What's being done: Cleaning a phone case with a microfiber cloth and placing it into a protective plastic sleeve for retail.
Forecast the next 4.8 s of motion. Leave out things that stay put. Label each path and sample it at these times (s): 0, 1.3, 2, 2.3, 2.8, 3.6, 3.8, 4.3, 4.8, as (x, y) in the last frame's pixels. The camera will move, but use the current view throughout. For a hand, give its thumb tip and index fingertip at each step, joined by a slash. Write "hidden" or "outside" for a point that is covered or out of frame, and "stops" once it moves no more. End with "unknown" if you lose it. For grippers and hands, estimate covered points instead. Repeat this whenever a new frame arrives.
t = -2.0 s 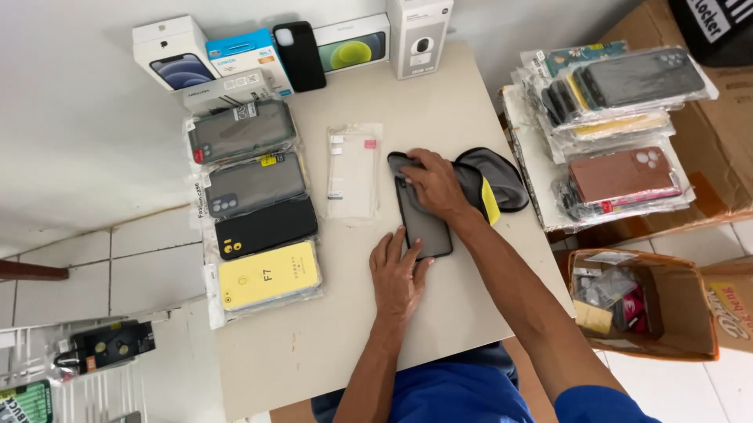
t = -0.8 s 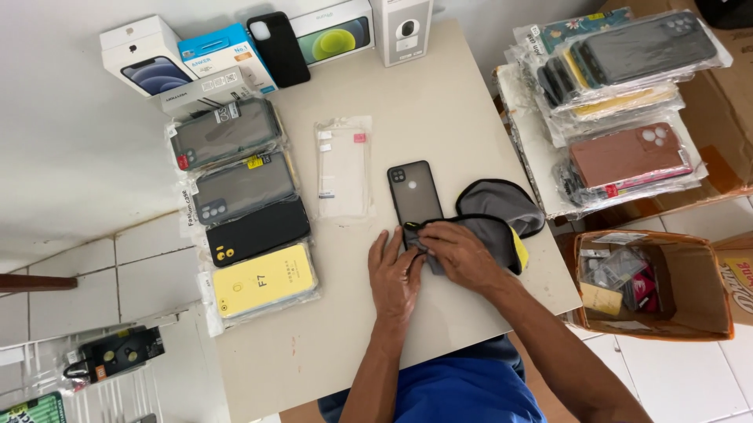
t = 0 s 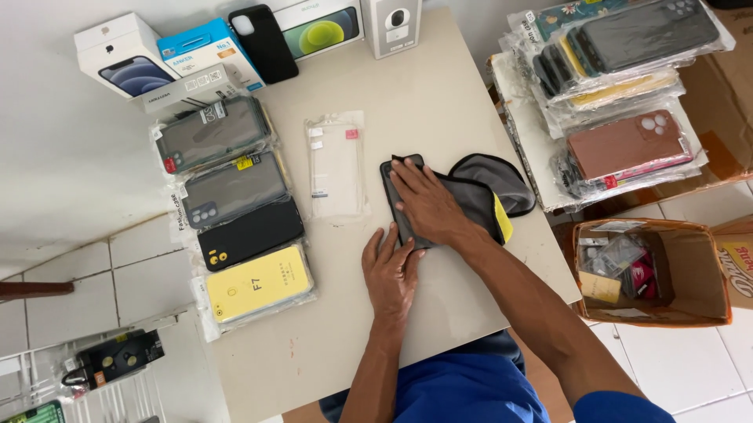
gray and yellow microfiber cloth: (476, 200) (494, 197) stops
left hand: (421, 250)/(412, 241) (420, 247)/(410, 240) (416, 243)/(408, 236) (415, 242)/(408, 235) (410, 243)/(405, 236) (401, 247)/(405, 238) (405, 246)/(403, 240) (396, 254)/(397, 246) (339, 229)/(333, 212)
right hand: (395, 203)/(388, 175) (424, 221)/(443, 203) (410, 217)/(435, 196) (407, 229)/(436, 204) (427, 214)/(419, 206) (419, 226)/(403, 206) (415, 228)/(403, 211) (407, 233)/(399, 209) (404, 237)/(406, 203)

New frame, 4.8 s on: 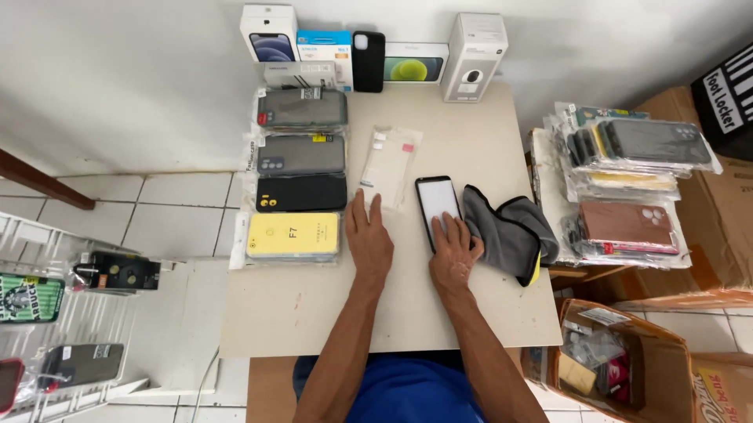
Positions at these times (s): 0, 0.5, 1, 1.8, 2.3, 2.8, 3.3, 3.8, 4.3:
translucent gray phone case with black rim: (441, 214) (442, 223) (439, 220) (447, 217) (446, 215) (448, 210) (451, 207) stops
clear plastic sleeve: (389, 167) (389, 167) (389, 167) (389, 174) (395, 163) (415, 164) (434, 170) (450, 148) (396, 159)
left hand: (374, 215)/(377, 197) (393, 234)/(394, 229) (395, 238)/(394, 228) (377, 222)/(383, 214) (394, 205)/(395, 204) (414, 207)/(416, 205) (428, 208)/(431, 208) (455, 212)/(459, 209) (401, 189)/(411, 175)
right hand: (424, 242)/(435, 215) (418, 273)/(436, 235) (423, 250)/(433, 233) (449, 235)/(450, 230) (417, 250)/(434, 233) (425, 221)/(420, 213) (430, 228)/(424, 226) (435, 216)/(438, 208) (425, 226)/(418, 208)

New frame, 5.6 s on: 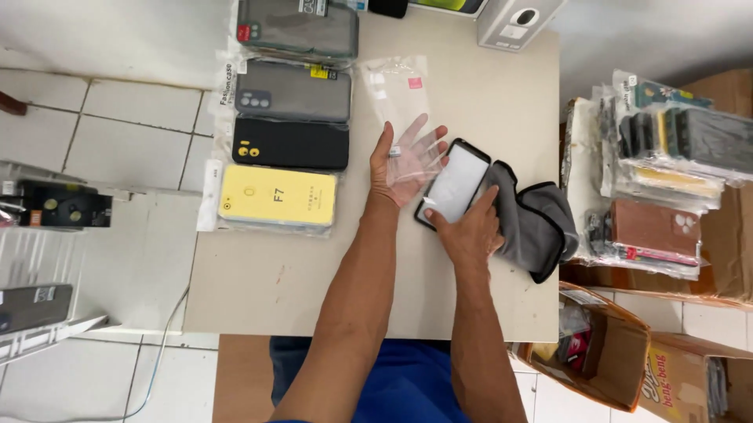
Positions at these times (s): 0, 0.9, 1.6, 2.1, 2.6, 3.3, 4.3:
translucent gray phone case with black rim: (454, 184) (510, 184) (438, 238) (443, 229) (434, 233) (416, 201) (414, 140)
left hand: (386, 123)/(426, 115) (388, 130)/(427, 119) (383, 132)/(423, 120) (387, 135)/(420, 119) (391, 139)/(419, 120) (392, 132)/(435, 128) (373, 120)/(435, 127)
right hand: (425, 214)/(498, 189) (509, 213)/(528, 193) (453, 258)/(466, 229) (455, 252)/(471, 230) (449, 254)/(464, 232) (431, 220)/(441, 200) (417, 190)/(446, 155)

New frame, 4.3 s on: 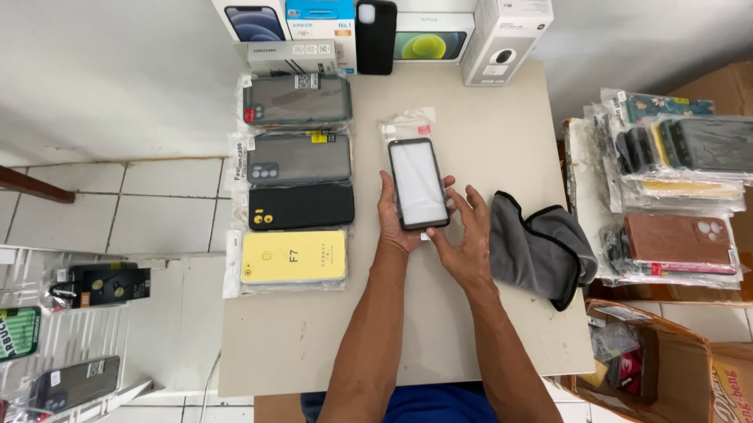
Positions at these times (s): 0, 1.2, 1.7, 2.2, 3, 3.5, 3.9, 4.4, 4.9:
translucent gray phone case with black rim: (418, 183) (430, 170) stops
left hand: (377, 171)/(436, 168) (418, 171)/(438, 171) (376, 191)/(421, 184) (408, 236)/(394, 204) (412, 208)/(412, 212) (410, 200)/(405, 208) (408, 202)/(405, 206) (407, 203)/(407, 206) (419, 207)/(405, 205)
right hand: (428, 230)/(451, 194) (452, 212)/(460, 181) (443, 212)/(442, 198) (441, 215)/(440, 211) (457, 204)/(453, 202) (454, 197)/(454, 196) (459, 198)/(455, 196) (455, 201)/(450, 197) (457, 203)/(448, 191)

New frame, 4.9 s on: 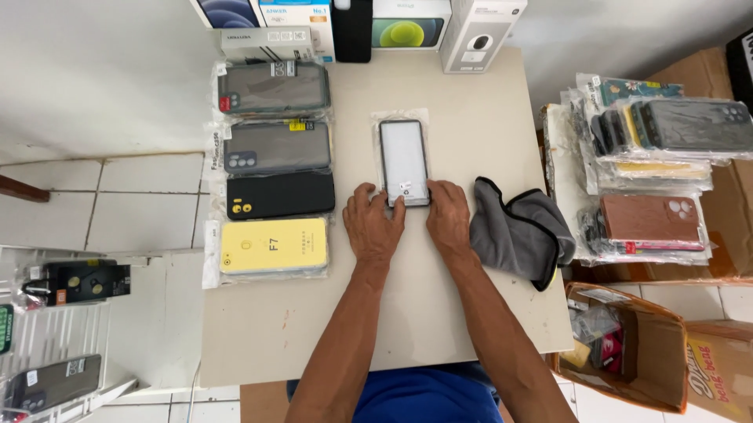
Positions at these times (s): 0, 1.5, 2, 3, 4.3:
translucent gray phone case with black rim: (405, 163) (407, 166) (406, 166) (410, 185) (406, 180)
clear plastic sleeve: (404, 160) (405, 162) (405, 162) (411, 182) (407, 177)
left hand: (399, 198)/(385, 196) (398, 199)/(387, 197) (420, 214)/(407, 185) (425, 229)/(409, 213) (423, 217)/(397, 185)
right hand: (436, 193)/(427, 181) (416, 188)/(431, 176) (466, 172)/(454, 168) (444, 156)/(461, 140) (412, 171)/(414, 165)

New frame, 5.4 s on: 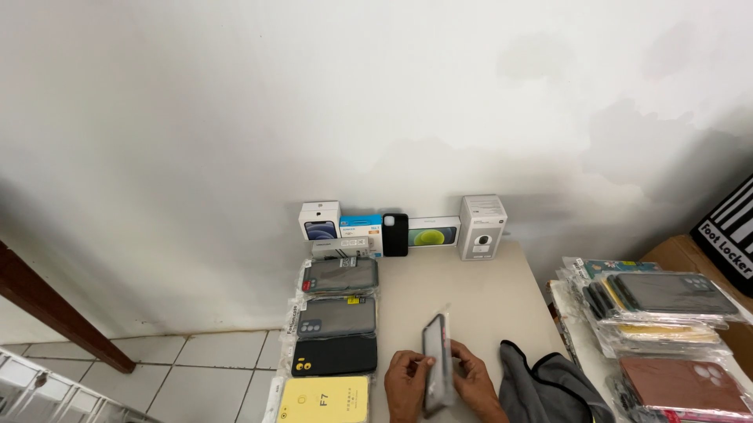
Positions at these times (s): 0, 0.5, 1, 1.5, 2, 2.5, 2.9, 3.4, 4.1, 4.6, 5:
translucent gray phone case with black rim: (437, 362) (431, 364) (442, 386) (432, 383) (436, 388) (440, 376) (417, 362) (361, 366) (338, 316) stops
clear plastic sleeve: (438, 360) (431, 361) (442, 382) (431, 379) (435, 384) (439, 372) (413, 360) (358, 366) (336, 316) stops
left hand: (430, 356)/(427, 364) (423, 357)/(428, 364) (406, 352)/(427, 358) (417, 347)/(420, 346) (412, 338)/(417, 341) (408, 331)/(414, 338) (366, 346)/(370, 341) (314, 376)/(310, 374) (311, 328)/(297, 326) (310, 325)/(291, 321) (346, 337)/(315, 318)
right hand: (436, 362)/(435, 341) (434, 361)/(446, 329) (447, 369)/(446, 330) (442, 357)/(438, 350) (445, 360)/(444, 352) (479, 339)/(457, 341) (492, 369)/(479, 353) (400, 390)/(415, 369) (357, 339)/(364, 323) (383, 324)/(396, 309) (401, 349)/(409, 339)

